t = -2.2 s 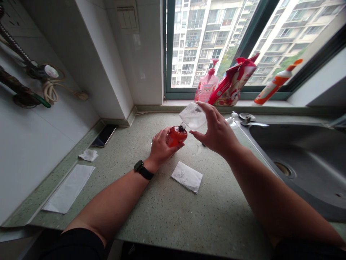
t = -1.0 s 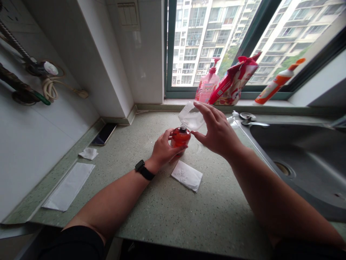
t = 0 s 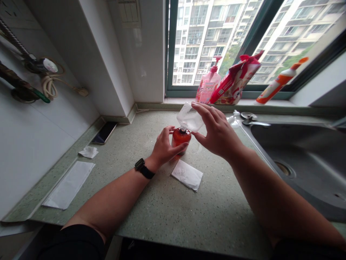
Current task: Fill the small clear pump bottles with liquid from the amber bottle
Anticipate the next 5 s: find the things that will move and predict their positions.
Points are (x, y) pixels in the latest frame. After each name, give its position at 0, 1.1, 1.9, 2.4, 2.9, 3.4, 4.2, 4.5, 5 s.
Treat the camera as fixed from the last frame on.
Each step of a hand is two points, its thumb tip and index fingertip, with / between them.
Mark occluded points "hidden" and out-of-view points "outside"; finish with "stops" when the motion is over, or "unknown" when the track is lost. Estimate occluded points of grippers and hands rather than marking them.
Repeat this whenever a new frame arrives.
left hand: (188, 145)/(175, 128) (188, 145)/(177, 120) (187, 145)/(176, 120) (188, 146)/(177, 120) (187, 146)/(175, 121) stops
right hand: (195, 131)/(190, 103) (195, 130)/(186, 105) (193, 131)/(184, 107) (193, 129)/(189, 103) (193, 130)/(184, 110) (193, 130)/(184, 111) (194, 131)/(189, 109) (194, 130)/(186, 111) (194, 131)/(183, 112)

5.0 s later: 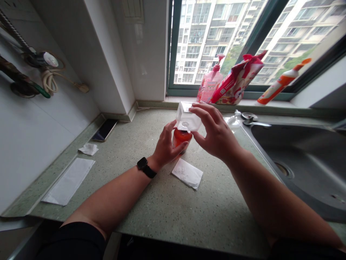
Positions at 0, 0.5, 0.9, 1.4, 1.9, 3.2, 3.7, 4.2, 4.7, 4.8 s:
amber bottle: (182, 138) (183, 138) (182, 137) (182, 138) (182, 138) (182, 137) (179, 135) (166, 128) (169, 127) (169, 127)
small clear square bottle: (188, 117) (188, 116) (191, 116) (188, 116) (188, 117) (193, 115) (198, 114) (199, 111) (194, 118) (194, 123)
left hand: (189, 145)/(177, 122) (188, 145)/(177, 121) (188, 144)/(178, 120) (188, 144)/(177, 121) (189, 144)/(177, 123) (188, 146)/(174, 120) (185, 143)/(171, 117) (173, 132)/(158, 115) (185, 139)/(172, 115) (190, 145)/(176, 117)
right hand: (196, 130)/(186, 110) (196, 130)/(187, 109) (195, 129)/(193, 106) (196, 129)/(187, 110) (196, 130)/(185, 111) (195, 129)/(197, 100) (196, 127)/(203, 98) (195, 122)/(207, 102) (200, 123)/(198, 111) (202, 127)/(197, 117)

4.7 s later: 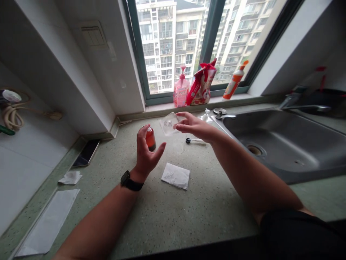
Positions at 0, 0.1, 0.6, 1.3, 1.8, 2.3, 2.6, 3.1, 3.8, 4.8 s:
small clear square bottle: (169, 124) (170, 128) (174, 144) (173, 147) (172, 150) (170, 147) (172, 149) (173, 150) (172, 152) (173, 153)
white pump head with tube: (201, 142) (201, 142) (201, 140) (202, 139) (197, 139) (194, 142) (191, 144) (187, 147) (185, 149) (186, 152)
left hand: (165, 145)/(148, 126) (171, 149)/(152, 127) (174, 156)/(166, 140) (171, 157)/(167, 141) (173, 157)/(170, 141) (171, 154)/(166, 138) (173, 156)/(172, 141) (175, 157)/(173, 142) (176, 159)/(170, 144) (178, 161)/(174, 146)
right hand: (174, 128)/(173, 117) (176, 132)/(173, 122) (188, 140)/(185, 129) (200, 142)/(199, 141) (192, 140)/(187, 137) (190, 144)/(186, 141) (186, 149)/(183, 140) (183, 151)/(184, 146) (186, 151)/(183, 149) (183, 154)/(183, 154)

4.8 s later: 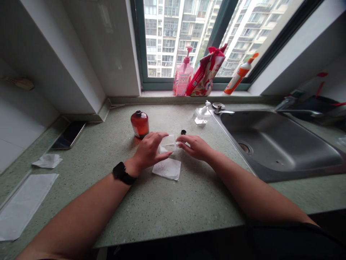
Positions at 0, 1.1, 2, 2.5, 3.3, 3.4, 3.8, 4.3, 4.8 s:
small clear square bottle: (167, 144) (166, 139) (166, 141) (166, 142) (163, 136) (149, 119) (90, 108) (96, 128) (97, 127)
white pump head with tube: (180, 144) (181, 135) (180, 137) (180, 138) (175, 132) (160, 112) (87, 90) (92, 119) (92, 119)
left hand: (171, 152)/(169, 136) (170, 147)/(165, 132) (169, 148)/(168, 133) (169, 149)/(169, 134) (162, 143)/(168, 122) (149, 131)/(148, 107) (96, 111)/(74, 93) (108, 130)/(91, 119) (98, 93)/(88, 88)
right hand: (177, 145)/(177, 145) (188, 134)/(179, 132) (189, 135)/(178, 132) (179, 143)/(178, 138) (186, 142)/(185, 123) (183, 140)/(184, 120) (181, 138)/(184, 119) (180, 139)/(183, 121) (181, 138)/(181, 124)

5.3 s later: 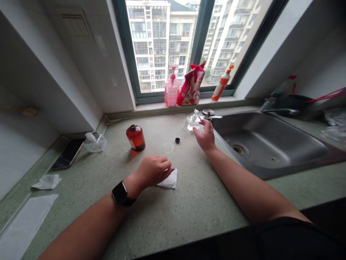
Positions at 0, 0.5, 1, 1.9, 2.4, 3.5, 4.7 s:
small clear square bottle: (194, 123) (194, 122) (183, 119) (156, 143) stops
white pump head with tube: (196, 113) (197, 113) (189, 106) (155, 127) (161, 134) (160, 130) (163, 135)
left hand: (173, 169)/(165, 171) (174, 173)/(166, 176) (163, 151)/(161, 146) (163, 149)/(154, 135) (166, 154)/(155, 139) stops
right hand: (194, 129)/(198, 121) (186, 123)/(200, 114) (181, 123)/(190, 109) (167, 134)/(160, 126) (157, 145)/(157, 138) (160, 139)/(160, 127) (158, 145)/(157, 138)

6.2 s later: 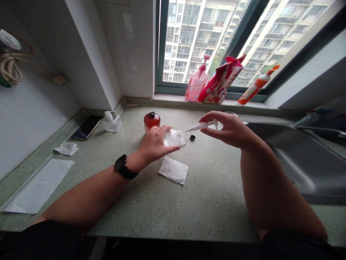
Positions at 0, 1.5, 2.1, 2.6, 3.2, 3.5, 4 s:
small clear square bottle: (175, 138) (174, 138) (174, 139) (175, 138) (177, 134) (177, 131) (193, 117)
white pump head with tube: (209, 124) (209, 130) (211, 136) (209, 137) (207, 138) (206, 138) (204, 138)
left hand: (180, 149)/(172, 131) (179, 148)/(170, 130) (179, 149)/(171, 131) (179, 149)/(173, 132) (182, 145)/(172, 125) (181, 141)/(170, 123) (159, 119)/(144, 99)
right hand: (200, 130)/(201, 125) (201, 136)/(200, 132) (209, 139)/(206, 138) (208, 140)/(204, 139) (195, 142)/(186, 122) (180, 148)/(174, 125) (192, 128)/(194, 112)

